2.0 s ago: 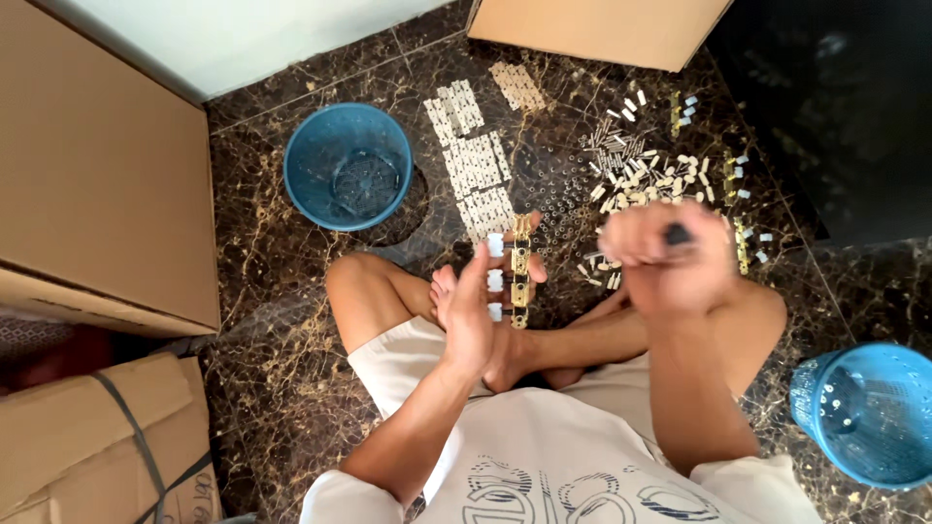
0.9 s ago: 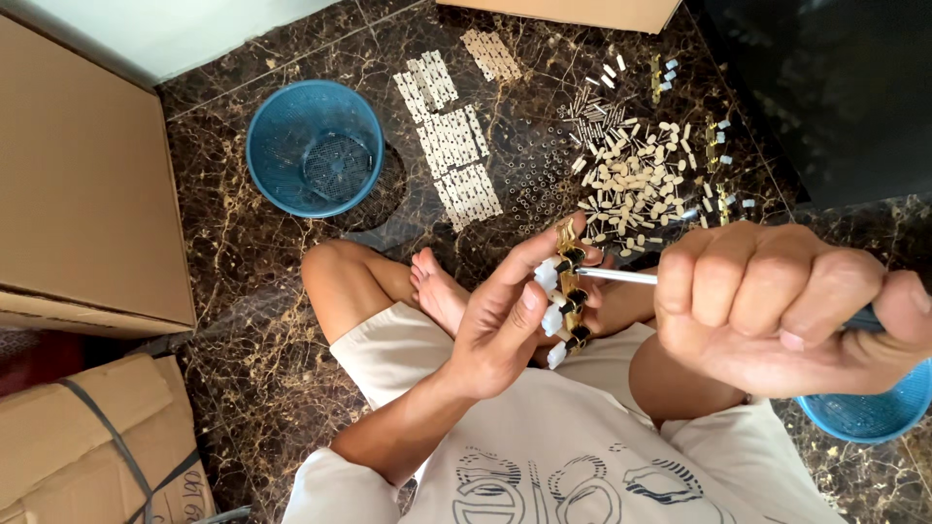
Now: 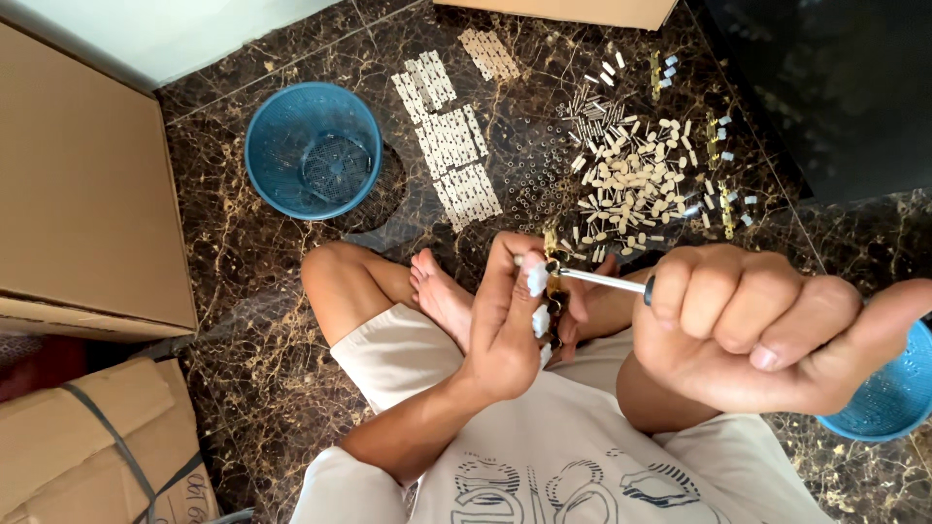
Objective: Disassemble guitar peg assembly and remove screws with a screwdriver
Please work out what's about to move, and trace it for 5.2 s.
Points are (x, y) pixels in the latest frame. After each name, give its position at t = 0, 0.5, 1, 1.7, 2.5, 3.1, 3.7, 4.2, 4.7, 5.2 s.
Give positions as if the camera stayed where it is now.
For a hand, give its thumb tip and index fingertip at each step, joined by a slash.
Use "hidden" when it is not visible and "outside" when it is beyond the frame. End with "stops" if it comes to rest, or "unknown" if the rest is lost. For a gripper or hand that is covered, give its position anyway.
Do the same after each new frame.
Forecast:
gold guitar tuning peg assembly with white knobs: (549, 298) (550, 305) (567, 316) (556, 310) (554, 310) stops
black-handled screwdriver: (696, 297) (694, 306) (701, 301) (650, 251) (641, 255) (639, 255) (630, 245) stops
left hand: (534, 266)/(542, 273) (536, 273)/(543, 285) (570, 281)/(576, 308) (553, 277)/(573, 333) (553, 276)/(572, 332) stops
right hand: (916, 306)/(768, 363) (921, 305)/(773, 373) (865, 354)/(813, 287) (692, 273)/(743, 230) (639, 270)/(704, 225) (668, 270)/(725, 220) (669, 262)/(707, 206) (629, 267)/(682, 217) (658, 266)/(712, 217) (638, 269)/(714, 217)

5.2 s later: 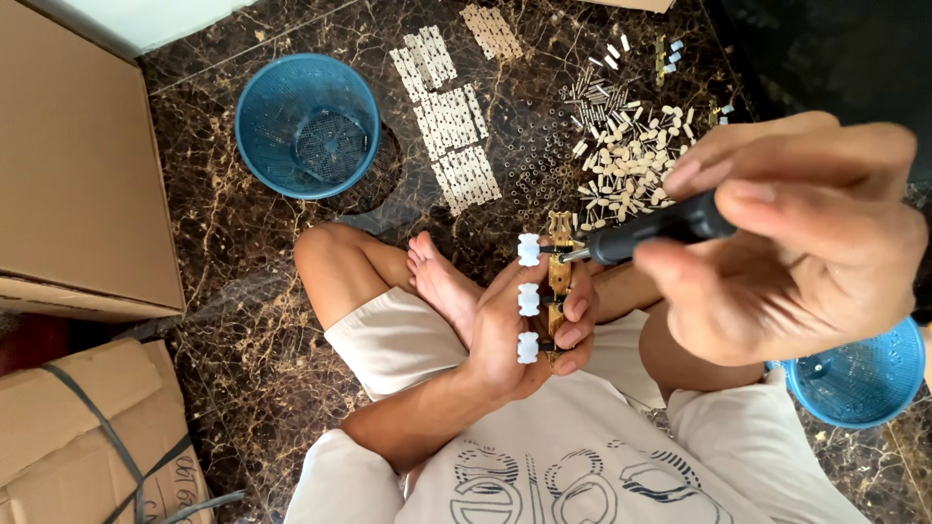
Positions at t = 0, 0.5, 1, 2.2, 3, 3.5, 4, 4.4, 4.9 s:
black-handled screwdriver: (652, 231) (656, 229) (654, 227) (646, 227) (647, 217) (639, 229) (634, 231) (636, 226) (628, 224)
right hand: (657, 251)/(744, 197) (691, 235)/(756, 192) (665, 247)/(743, 188) (673, 225)/(732, 174) (656, 222)/(739, 179) (646, 232)/(714, 196) (663, 239)/(711, 192) (644, 243)/(724, 195) (642, 228)/(707, 195)

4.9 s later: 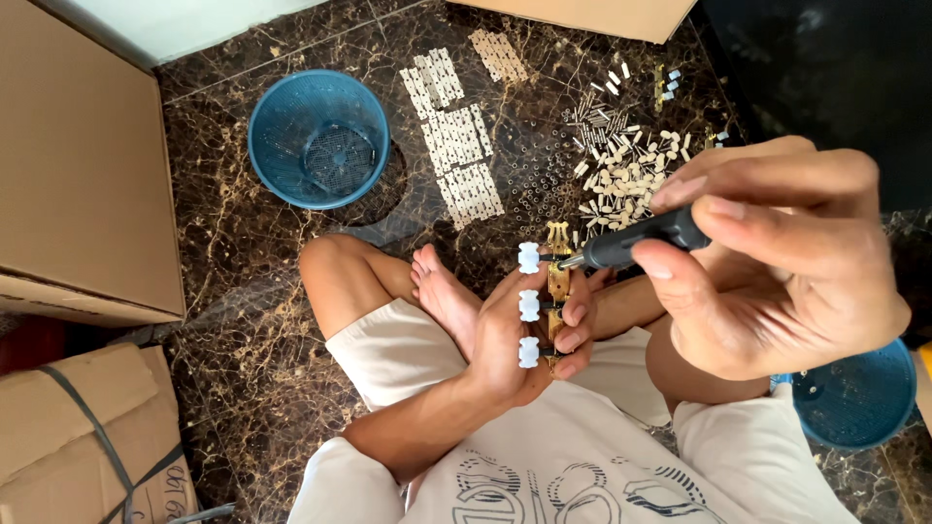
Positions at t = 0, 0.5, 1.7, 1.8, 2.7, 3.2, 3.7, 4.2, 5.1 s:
gold guitar tuning peg assembly with white knobs: (552, 297) (550, 296) (549, 293) (549, 293) (547, 291) (543, 289) (497, 282) (523, 285) (530, 282)
black-handled screwdriver: (638, 240) (635, 248) (630, 244) (632, 247) (625, 250) (694, 280) (557, 224) hidden hidden
left hand: (550, 263)/(570, 320) (549, 262)/(568, 320) (548, 263)/(565, 318) (548, 265)/(564, 316) (546, 259)/(563, 316) (538, 257)/(563, 264) (490, 255)/(524, 250) (517, 253)/(548, 302) (517, 256)/(526, 251)
right hand: (650, 244)/(713, 214) (648, 264)/(690, 210) (653, 260)/(691, 214) (639, 263)/(691, 220) (648, 261)/(679, 214) (776, 296)/(808, 250) (561, 216)/(567, 206) (535, 257)/(545, 258) (543, 252)/(542, 251)

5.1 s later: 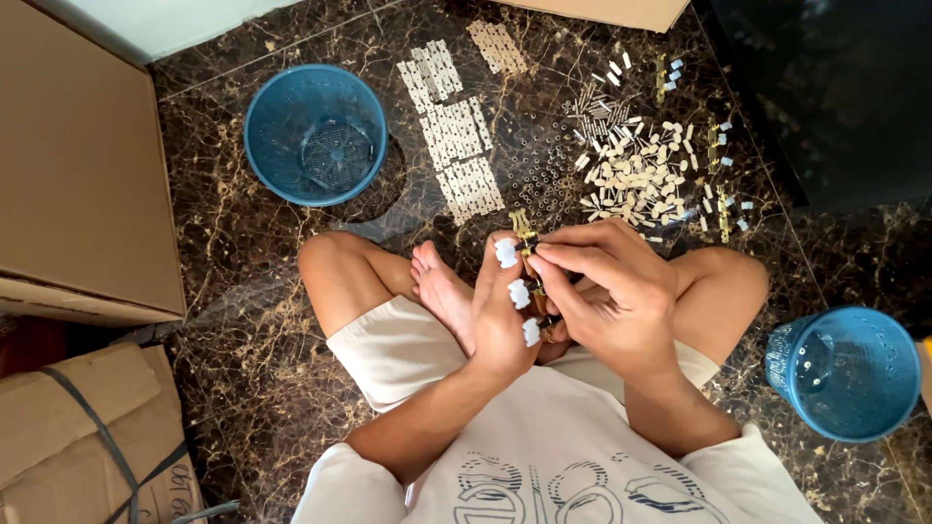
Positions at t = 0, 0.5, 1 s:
gold guitar tuning peg assembly with white knobs: (529, 279) (535, 274) (514, 265)
right hand: (540, 253)/(538, 252) (546, 252)/(551, 254) (679, 188)/(680, 198)

